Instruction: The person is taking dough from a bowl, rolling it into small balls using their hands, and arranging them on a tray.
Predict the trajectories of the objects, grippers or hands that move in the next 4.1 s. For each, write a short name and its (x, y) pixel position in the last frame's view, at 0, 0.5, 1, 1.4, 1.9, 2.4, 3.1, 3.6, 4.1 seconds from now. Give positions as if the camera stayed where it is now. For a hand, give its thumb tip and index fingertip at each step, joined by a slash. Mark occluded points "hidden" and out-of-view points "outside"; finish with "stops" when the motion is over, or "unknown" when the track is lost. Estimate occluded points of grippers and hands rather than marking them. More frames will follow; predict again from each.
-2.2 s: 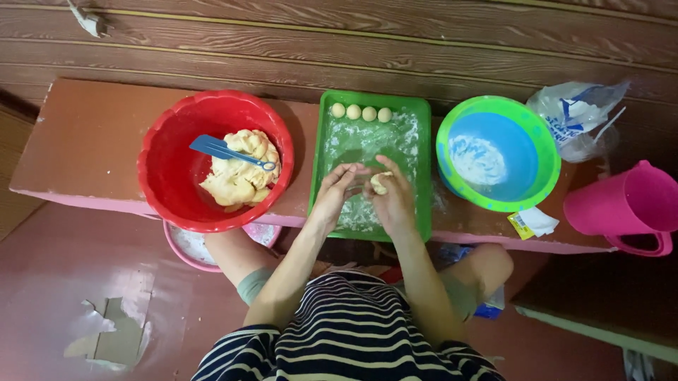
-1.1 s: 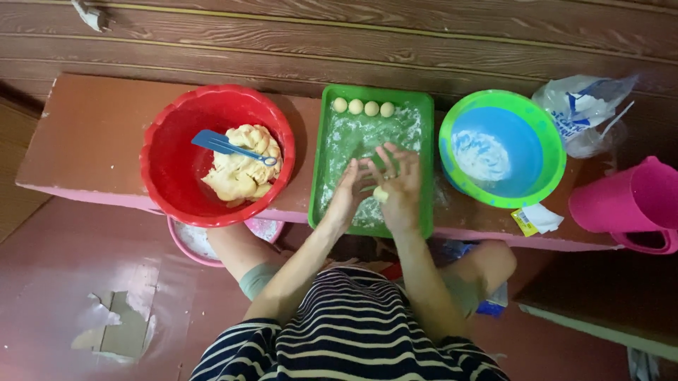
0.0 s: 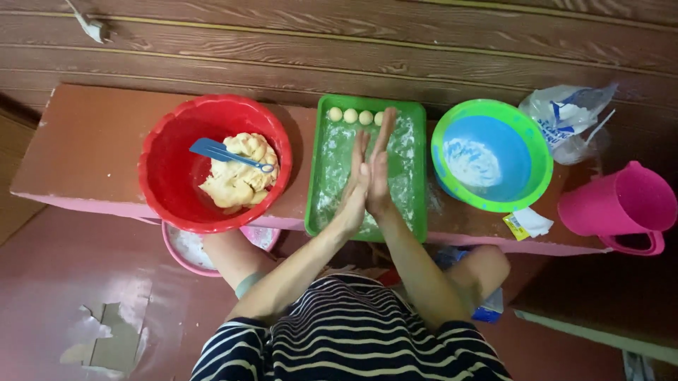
left hand: (364, 170)/(357, 131) (370, 185)/(366, 145) (362, 167)/(364, 132) (361, 161)/(366, 122) (358, 153)/(368, 121) (356, 187)/(366, 112) (362, 146)/(371, 121) (341, 135)/(354, 101) (347, 135)/(359, 86)
right hand: (385, 151)/(390, 112) (394, 156)/(391, 113) (395, 153)/(398, 110) (375, 176)/(394, 130) (390, 180)/(397, 116) (371, 182)/(376, 113) (348, 190)/(349, 126) (406, 127)/(404, 94) (377, 191)/(391, 140)

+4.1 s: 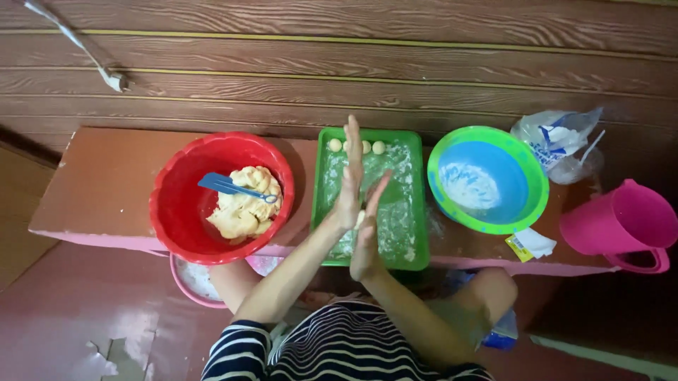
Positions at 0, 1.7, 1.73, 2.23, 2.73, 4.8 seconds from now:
small piece of dough: (359, 219) (347, 214) (352, 213) (363, 212) (370, 208) hidden
left hand: (345, 170)/(355, 124) (327, 163)/(335, 117) (327, 165)/(338, 121) (347, 181)/(350, 128) (395, 229)/(366, 168) (346, 180)/(362, 150)
right hand: (376, 221)/(387, 172) (354, 228)/(365, 175) (357, 221)/(369, 171) (377, 189)/(386, 158) (382, 166)/(386, 130) (344, 257)/(359, 202)

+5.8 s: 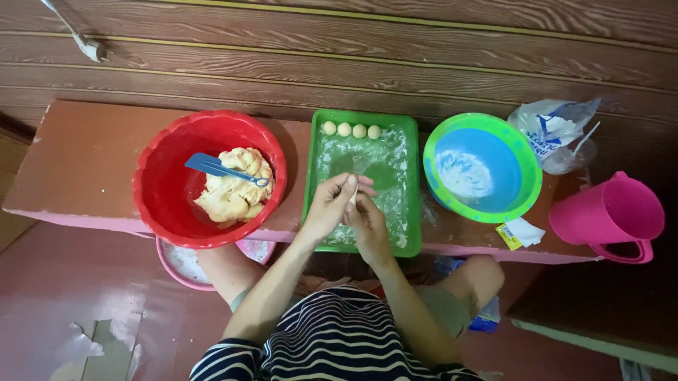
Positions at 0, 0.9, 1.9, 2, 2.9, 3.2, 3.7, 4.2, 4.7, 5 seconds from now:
small piece of dough: (353, 196) (352, 187) (361, 154) (365, 154) (353, 164) (353, 160) (348, 167) (357, 163) (347, 178) (349, 166)
left hand: (355, 175)/(371, 184) (349, 173)/(366, 201) (368, 136)/(382, 146) (373, 138)/(390, 149) (347, 113)/(373, 124) (336, 110)/(370, 123) (339, 124)/(354, 119) (355, 136)/(361, 117) (338, 128)/(356, 134) (341, 122)/(350, 113)
right hand: (348, 201)/(341, 216) (356, 194)/(343, 211) (355, 168)/(348, 178) (358, 170)/(348, 178) (351, 194)/(344, 205) (352, 185)/(343, 206) (348, 187)/(339, 205) (361, 186)/(347, 206) (350, 200)/(337, 205) (354, 198)/(343, 206)

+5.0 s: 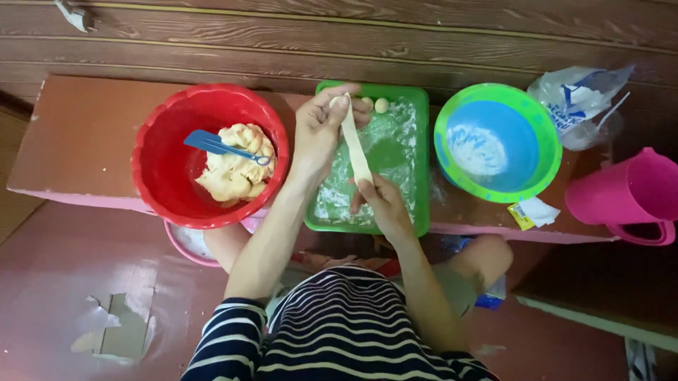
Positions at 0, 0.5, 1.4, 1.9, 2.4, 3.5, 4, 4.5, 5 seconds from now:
small piece of dough: (355, 146) (364, 168) (355, 165) (364, 173) (339, 151) hidden hidden hidden hidden
left hand: (346, 99)/(356, 87) (363, 146)/(378, 139) (365, 165)/(370, 152) (372, 180)/(384, 147) (341, 149)/(354, 155) (345, 144)/(357, 113) (354, 136)/(354, 95) (369, 154)/(370, 118) (347, 162)/(352, 127)
right hand: (360, 180)/(348, 188) (366, 175)/(357, 189) (358, 182)/(354, 191) (374, 165)/(365, 197) (345, 194)/(344, 205) (366, 134)/(369, 95) (379, 140)/(386, 101) (388, 167)/(397, 121) (380, 155)/(398, 110)

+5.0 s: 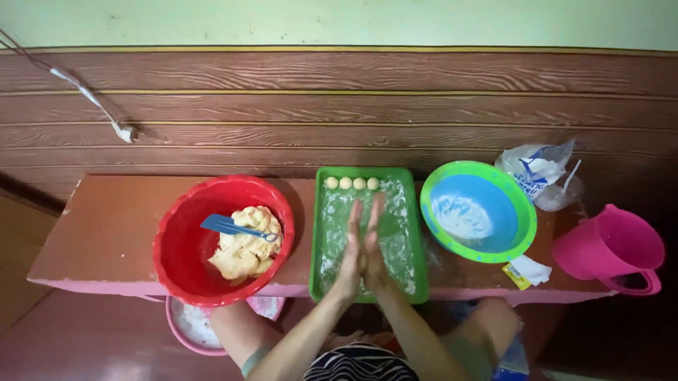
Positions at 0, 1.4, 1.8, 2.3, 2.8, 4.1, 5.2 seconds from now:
left hand: (345, 228)/(349, 199) (323, 235)/(347, 205) (323, 241)/(355, 202) (296, 234)/(344, 220) (299, 241)/(345, 223) (357, 266)/(341, 277) (349, 264)/(337, 276)
right hand: (373, 220)/(385, 183) (371, 244)/(369, 194) (390, 242)/(384, 187) (330, 266)/(324, 228) (303, 312)/(296, 257) (538, 160)/(536, 153) (467, 168)/(467, 159)

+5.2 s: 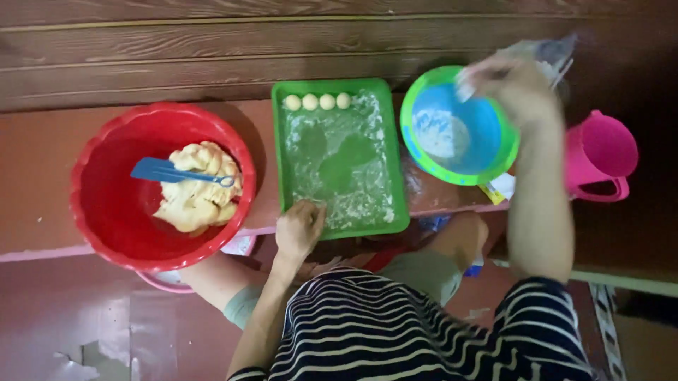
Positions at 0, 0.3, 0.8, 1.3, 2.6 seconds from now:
left hand: (325, 205)/(314, 220) (325, 209)/(314, 221) (330, 208)/(317, 220) (327, 210)/(316, 219) (308, 202)/(300, 195)
right hand: (463, 85)/(464, 73) (384, 116)/(379, 111) (383, 117)/(376, 117) (370, 185)/(362, 169) (335, 190)/(348, 166)

